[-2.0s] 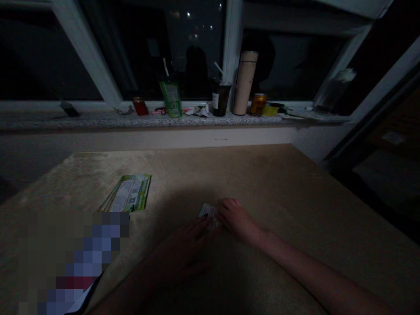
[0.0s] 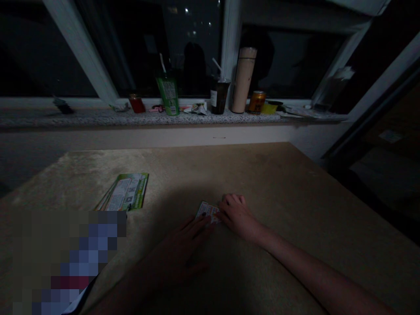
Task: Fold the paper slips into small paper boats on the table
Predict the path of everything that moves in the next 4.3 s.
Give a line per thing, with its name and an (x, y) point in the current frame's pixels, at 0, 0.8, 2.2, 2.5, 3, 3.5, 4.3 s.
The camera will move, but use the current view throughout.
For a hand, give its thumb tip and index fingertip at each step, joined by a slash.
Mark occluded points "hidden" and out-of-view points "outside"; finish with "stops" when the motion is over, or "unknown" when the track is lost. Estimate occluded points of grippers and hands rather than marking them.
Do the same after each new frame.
right hand: (218, 213)/(221, 213) (216, 220)/(224, 215) (219, 222)/(226, 211) (222, 220)/(228, 210) (224, 220)/(229, 208) (228, 220)/(233, 207) (228, 220)/(232, 208)

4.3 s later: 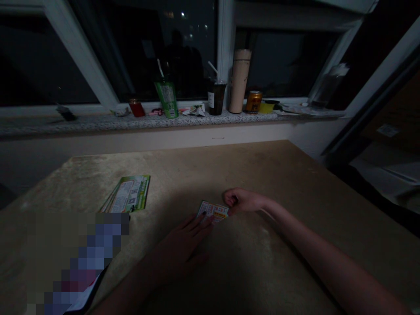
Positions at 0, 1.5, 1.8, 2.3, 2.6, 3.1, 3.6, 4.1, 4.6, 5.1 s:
folded printed paper slip: (213, 212) (214, 222) (217, 207) (216, 209) (216, 209) (215, 212) (213, 217) stops
right hand: (229, 218)/(232, 207) (222, 225)/(218, 226) (222, 211)/(224, 217) (221, 214)/(230, 223) (221, 217)/(228, 223) (222, 222)/(219, 212) (220, 232)/(216, 230) (216, 228)/(218, 229) (215, 219)/(223, 220) (214, 215)/(220, 219)

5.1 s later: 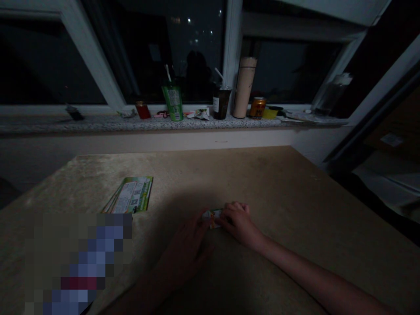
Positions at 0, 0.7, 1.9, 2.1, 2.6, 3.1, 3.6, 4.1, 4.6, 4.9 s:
left hand: (209, 244)/(215, 221) (216, 251)/(216, 221) (219, 264)/(220, 223) (219, 263)/(221, 225) (218, 265)/(221, 224) (218, 266)/(222, 226) (217, 264)/(222, 225) (210, 254)/(218, 227) (201, 249)/(211, 228) (195, 256)/(207, 228)
right hand: (216, 219)/(222, 223) (219, 217)/(220, 219) (223, 222)/(225, 221) (223, 222)/(224, 221) (224, 221)/(224, 222) (224, 223)/(223, 223) stops

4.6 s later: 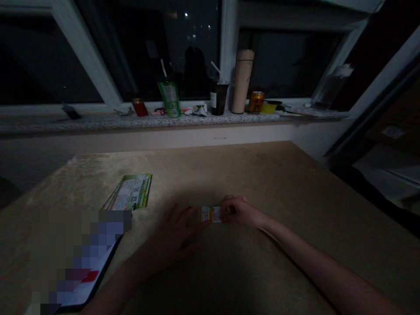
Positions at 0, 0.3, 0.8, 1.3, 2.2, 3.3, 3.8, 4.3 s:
left hand: (200, 244)/(209, 223) (195, 250)/(206, 224) (195, 240)/(204, 223) (203, 222)/(211, 207) (200, 223)/(215, 219) (198, 219)/(210, 215) (206, 251)/(215, 225) (210, 267)/(217, 223)
right hand: (223, 221)/(221, 217) (223, 221)/(221, 217) (224, 220)/(221, 217) (225, 221)/(220, 217) (229, 223)/(213, 217) (226, 234)/(215, 225) (223, 230)/(217, 228) (217, 217)/(223, 213)

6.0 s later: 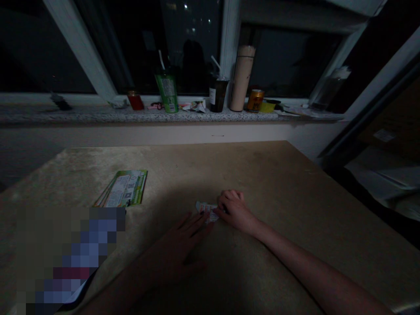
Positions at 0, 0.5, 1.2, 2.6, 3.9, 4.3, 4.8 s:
right hand: (216, 209)/(221, 210) (216, 210)/(221, 210) (216, 219)/(220, 208) (224, 216)/(225, 204) (223, 214)/(221, 213) (222, 216)/(220, 214) (216, 222)/(220, 214)

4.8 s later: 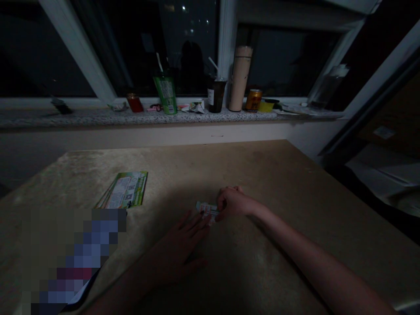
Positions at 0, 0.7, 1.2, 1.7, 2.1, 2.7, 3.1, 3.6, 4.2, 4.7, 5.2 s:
left hand: (205, 261)/(215, 226) (209, 257)/(217, 224) (207, 251)/(216, 223) (204, 244)/(212, 219) (206, 243)/(212, 218) (207, 233)/(210, 216) (205, 228)/(212, 220) (202, 226)/(210, 219) (207, 223)/(207, 216) (205, 213)/(206, 213) (206, 214)/(206, 214)
right hand: (217, 222)/(220, 214) (216, 220)/(223, 213) (219, 214)/(202, 210) (228, 218)/(212, 210) (225, 225)/(214, 214) (225, 228)/(220, 224) (224, 227)/(218, 222) (223, 226)/(217, 222) (222, 221)/(220, 221) (218, 217)/(219, 213) (218, 214)/(219, 215)

